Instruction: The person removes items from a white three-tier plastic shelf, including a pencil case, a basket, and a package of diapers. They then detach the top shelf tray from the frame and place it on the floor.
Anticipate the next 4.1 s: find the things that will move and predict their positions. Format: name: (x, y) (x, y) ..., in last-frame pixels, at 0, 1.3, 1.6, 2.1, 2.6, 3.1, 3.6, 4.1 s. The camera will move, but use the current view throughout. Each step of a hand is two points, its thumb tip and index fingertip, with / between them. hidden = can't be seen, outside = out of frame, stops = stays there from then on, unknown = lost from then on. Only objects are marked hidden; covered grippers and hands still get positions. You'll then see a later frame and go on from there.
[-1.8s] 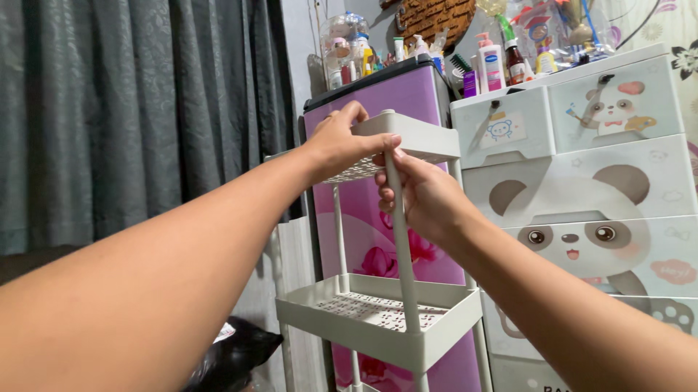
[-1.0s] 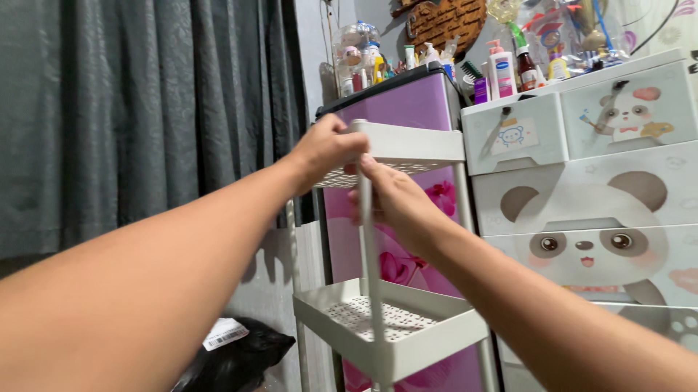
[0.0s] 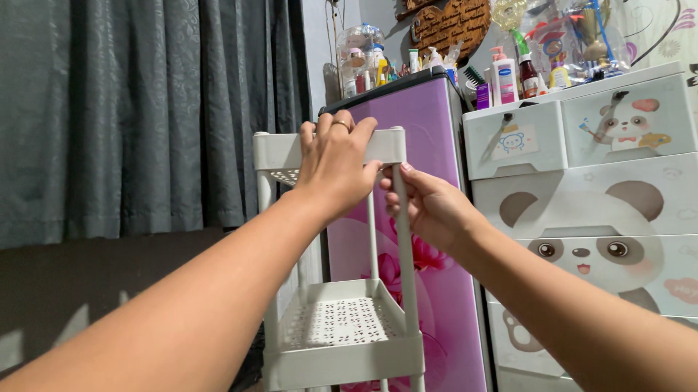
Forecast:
white plastic tiered shelf frame: (342, 329) (374, 324) (376, 324) (376, 319) (369, 322) (368, 321) (369, 323) (384, 320)
white perforated shelf tray: (329, 156) (362, 156) (369, 159) (370, 159) (366, 156) (362, 153) (363, 160) (371, 163)
left hand: (377, 165)/(371, 124) (329, 172)/(315, 129) (362, 174)/(341, 137) (370, 163)/(349, 134) (360, 150)/(345, 134) (378, 146)/(359, 138) (365, 159)/(357, 126) (381, 168)/(384, 178)
right hand: (407, 164)/(384, 169) (436, 152)/(412, 167) (452, 163)/(446, 174) (358, 191)/(348, 193) (345, 168)/(337, 179) (365, 167)/(359, 181) (373, 165)/(365, 178) (393, 159)/(386, 174)

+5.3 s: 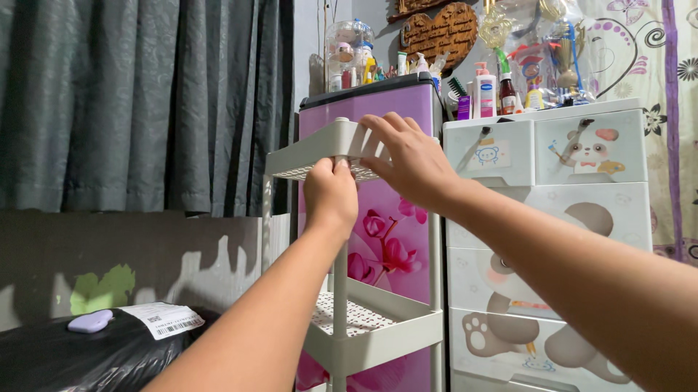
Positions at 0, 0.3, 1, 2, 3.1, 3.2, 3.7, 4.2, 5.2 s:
white plastic tiered shelf frame: (354, 321) (349, 324) (348, 326) (348, 329) (336, 326) (337, 326) (337, 325) (342, 325) (333, 322)
white perforated shelf tray: (351, 152) (346, 151) (341, 148) (346, 149) (339, 143) (342, 144) (343, 143) (346, 142) (341, 145)
left hand: (343, 162)/(351, 177) (318, 156)/(322, 168) (311, 153)/(328, 165) (310, 150)/(320, 164) (295, 132)/(276, 151) (310, 136)/(260, 131) (354, 155)/(336, 105) (350, 157)/(335, 110) (289, 157)/(278, 121)
right hand: (363, 164)/(362, 121) (339, 160)/(345, 122) (317, 157)/(312, 101) (321, 159)/(308, 106) (396, 161)/(416, 147) (408, 162)/(398, 177) (413, 157)/(392, 162) (411, 154)/(391, 162) (360, 153)/(339, 159)

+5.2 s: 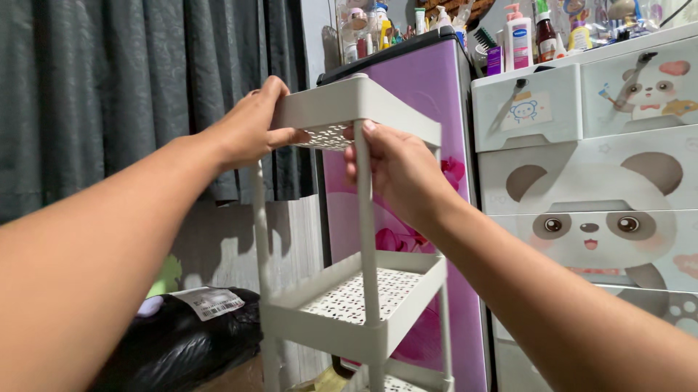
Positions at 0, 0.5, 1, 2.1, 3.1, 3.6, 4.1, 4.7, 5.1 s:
white plastic tiered shelf frame: (358, 303) (356, 306) (359, 302) (370, 304) (376, 303) (379, 306) (386, 273) (380, 285) (379, 279)
white perforated shelf tray: (354, 118) (353, 119) (358, 111) (360, 117) (366, 112) (366, 120) (367, 108) (372, 142) (370, 140)
left hand: (301, 135)/(286, 99) (350, 116)/(324, 91) (353, 100)/(329, 88) (256, 121)/(236, 94) (281, 137)/(246, 79) (277, 220)/(272, 248) (293, 208)/(289, 234) (308, 219)/(302, 248) (304, 239)/(303, 250)
right hand: (371, 123)/(350, 131) (358, 121)/(348, 133) (352, 112)/(325, 122) (492, 115)/(469, 124) (471, 150)/(469, 162) (483, 289)/(487, 297) (475, 255)/(477, 260) (459, 266)/(469, 274) (457, 206)/(477, 178)

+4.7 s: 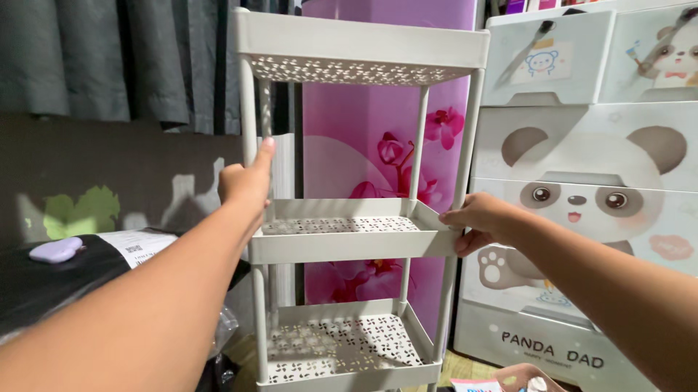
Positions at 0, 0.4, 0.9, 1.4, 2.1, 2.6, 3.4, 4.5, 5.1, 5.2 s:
white plastic tiered shelf frame: (351, 231) (350, 224) (352, 228) (346, 228) (347, 229) (349, 231) (339, 232) (384, 233) (385, 236) (388, 239)
white perforated shelf tray: (360, 51) (357, 48) (366, 33) (362, 8) (365, 17) (362, 15) (337, 11) (403, 9) outside outside
left hand: (270, 144)/(262, 180) (264, 169)/(263, 183) (267, 178)/(266, 185) (261, 181)/(257, 191) (260, 183)/(257, 191) (260, 186)/(256, 189) (370, 175)/(355, 180) (323, 16)/(331, 36) (340, 54)/(339, 79) (342, 55)/(342, 81)
right hand: (442, 217)/(451, 227) (453, 148)/(482, 115) (420, 59)/(414, 6) (422, 24)/outside (426, 46)/outside (430, 45)/outside (346, 43)/outside (477, 35)/outside (485, 23)/outside (490, 11)/outside

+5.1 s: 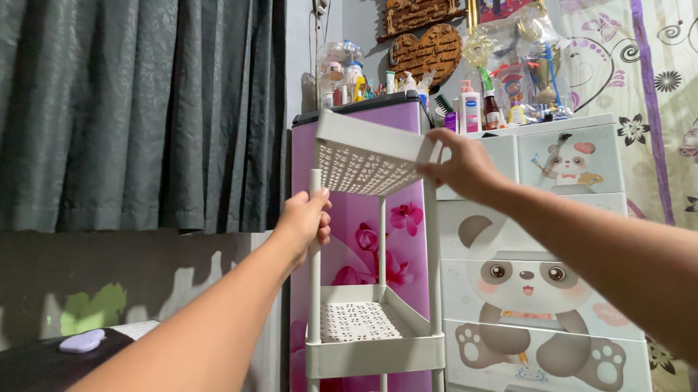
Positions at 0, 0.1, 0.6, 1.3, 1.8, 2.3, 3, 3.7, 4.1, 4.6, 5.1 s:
white plastic tiered shelf frame: (369, 329) (371, 331) (366, 331) (356, 328) (361, 331) (354, 324) (340, 317) (348, 322) stops
white perforated shelf tray: (371, 155) (374, 152) (383, 148) (376, 135) (454, 161) (468, 241) (435, 345) outside outside (476, 385) outside
left hand: (326, 191)/(326, 206) (328, 192)/(328, 208) (323, 204)/(321, 222) (311, 213)/(309, 209) (328, 331)/(308, 346) (317, 320)/(313, 321) (309, 312)/(305, 313) outside outside outside outside
right hand: (422, 170)/(426, 137) (423, 164)/(425, 133) (435, 166)/(440, 143) (445, 156)/(445, 121) (470, 205)/(482, 202) (477, 279)/(487, 272) (453, 387)/(459, 379) outside outside outside outside

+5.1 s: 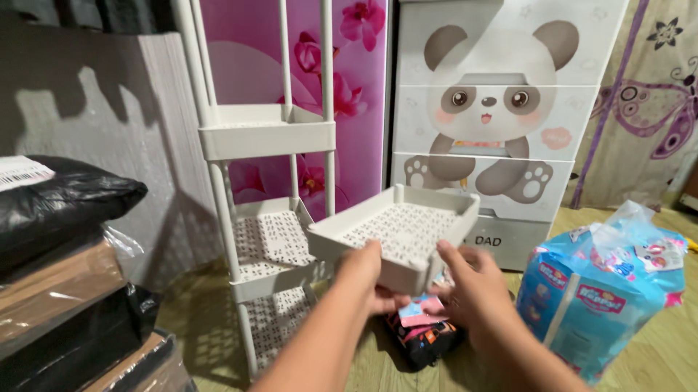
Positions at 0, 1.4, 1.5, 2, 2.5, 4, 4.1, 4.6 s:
white plastic tiered shelf frame: (267, 131) (264, 141) (264, 140) (265, 142) (265, 148) (271, 135) (267, 136) (243, 138)
white perforated shelf tray: (398, 232) (437, 258) (434, 260) (432, 263) (429, 326) stops
pink and blue baby wipes pack: (423, 309) (423, 309) (423, 309) (423, 309) (389, 280) (368, 349) (369, 356) outside
left hand: (376, 241)/(386, 257) (345, 286)/(316, 260) (344, 284)/(315, 258) (345, 292)/(323, 271) (332, 286)/(318, 267) (358, 300)/(348, 260) (365, 308)/(358, 264) (303, 279)/(302, 261)
right hand: (441, 244)/(452, 249) (453, 309)/(449, 310) (451, 314)/(447, 315) (450, 326)/(446, 323) (400, 312)/(399, 319) (413, 264)/(404, 263) (418, 254)/(408, 255) (387, 207)/(374, 201)

